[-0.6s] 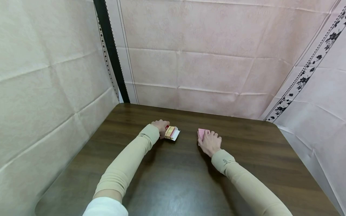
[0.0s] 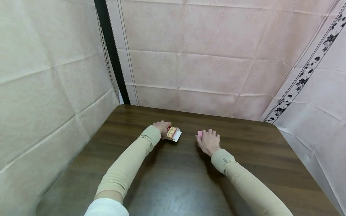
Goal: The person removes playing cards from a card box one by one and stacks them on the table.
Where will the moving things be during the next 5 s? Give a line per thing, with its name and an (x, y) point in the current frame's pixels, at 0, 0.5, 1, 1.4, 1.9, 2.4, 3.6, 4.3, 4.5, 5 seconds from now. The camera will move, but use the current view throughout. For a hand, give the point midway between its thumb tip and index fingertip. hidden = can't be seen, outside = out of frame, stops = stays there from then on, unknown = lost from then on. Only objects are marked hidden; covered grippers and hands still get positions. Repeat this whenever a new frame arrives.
pink-backed playing card: hidden hidden hidden (181, 139) (195, 133) (205, 134) (205, 138) stops
right hand: (198, 135) (179, 139) (181, 142) (179, 142) (193, 136) (202, 136) (179, 139) stops

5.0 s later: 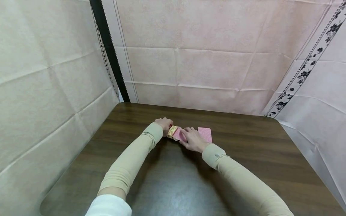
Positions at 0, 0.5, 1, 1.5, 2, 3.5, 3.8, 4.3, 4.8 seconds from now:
pink-backed playing card: (179, 134) (193, 129) (203, 133) (205, 133) (205, 133) (205, 133) hidden hidden hidden
pink-backed playing card: hidden hidden hidden hidden hidden (181, 134) (198, 128) (202, 132) (205, 134)
right hand: (179, 138) (193, 133) (202, 133) (201, 134) (185, 132) (183, 135) (196, 130) (202, 132) (200, 133)

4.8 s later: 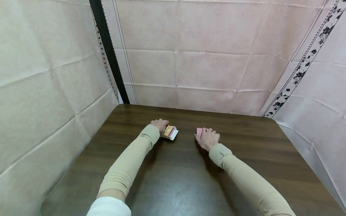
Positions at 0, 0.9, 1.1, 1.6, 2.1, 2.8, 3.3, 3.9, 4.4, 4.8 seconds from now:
pink-backed playing card: hidden hidden hidden hidden (177, 135) (199, 128) (201, 132) (205, 134) stops
left hand: (163, 131) (165, 131) (166, 131) (167, 132) (165, 132) (162, 130) (162, 130) (167, 130) (170, 130) (167, 131)
right hand: (199, 134) (182, 133) (177, 135) (176, 138) (175, 137) (197, 130) (200, 133) (185, 133) (177, 139) (178, 138)

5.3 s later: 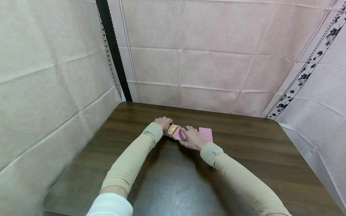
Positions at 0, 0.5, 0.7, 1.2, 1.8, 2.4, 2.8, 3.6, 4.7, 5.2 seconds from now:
pink-backed playing card: (178, 134) (191, 130) (199, 128) (203, 132) (206, 133) (206, 133) (206, 133) (206, 133) hidden hidden
pink-backed playing card: hidden hidden hidden hidden hidden hidden hidden (180, 134) (204, 131) (206, 133)
right hand: (178, 136) (191, 132) (198, 131) (202, 133) (200, 130) (180, 134) (179, 137) (178, 137) (203, 133) (202, 134)

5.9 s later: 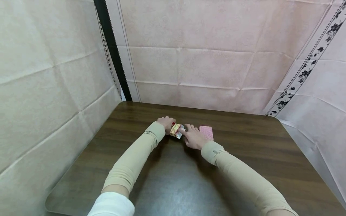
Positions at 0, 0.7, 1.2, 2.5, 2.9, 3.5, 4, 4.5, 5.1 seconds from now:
pink-backed playing card: hidden (179, 132) (179, 133) (203, 131) (206, 132) stops
pink-backed playing card: hidden hidden hidden hidden hidden hidden hidden (180, 134) (186, 131)
right hand: (180, 134) (179, 135) (181, 137) (203, 132) (202, 130) (181, 133) (180, 137) (176, 136) (187, 131)

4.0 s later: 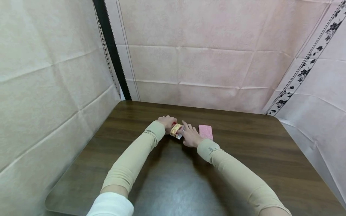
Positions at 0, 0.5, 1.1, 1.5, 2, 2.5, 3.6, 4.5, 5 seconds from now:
pink-backed playing card: hidden (179, 133) (186, 130) (200, 124) (204, 128) (204, 130) (204, 130) hidden hidden
pink-backed playing card: hidden hidden hidden hidden hidden hidden (181, 131) (192, 125) (204, 128)
right hand: (179, 136) (176, 135) (187, 130) (198, 127) (203, 130) (200, 128) (178, 135) (192, 128) (202, 129)

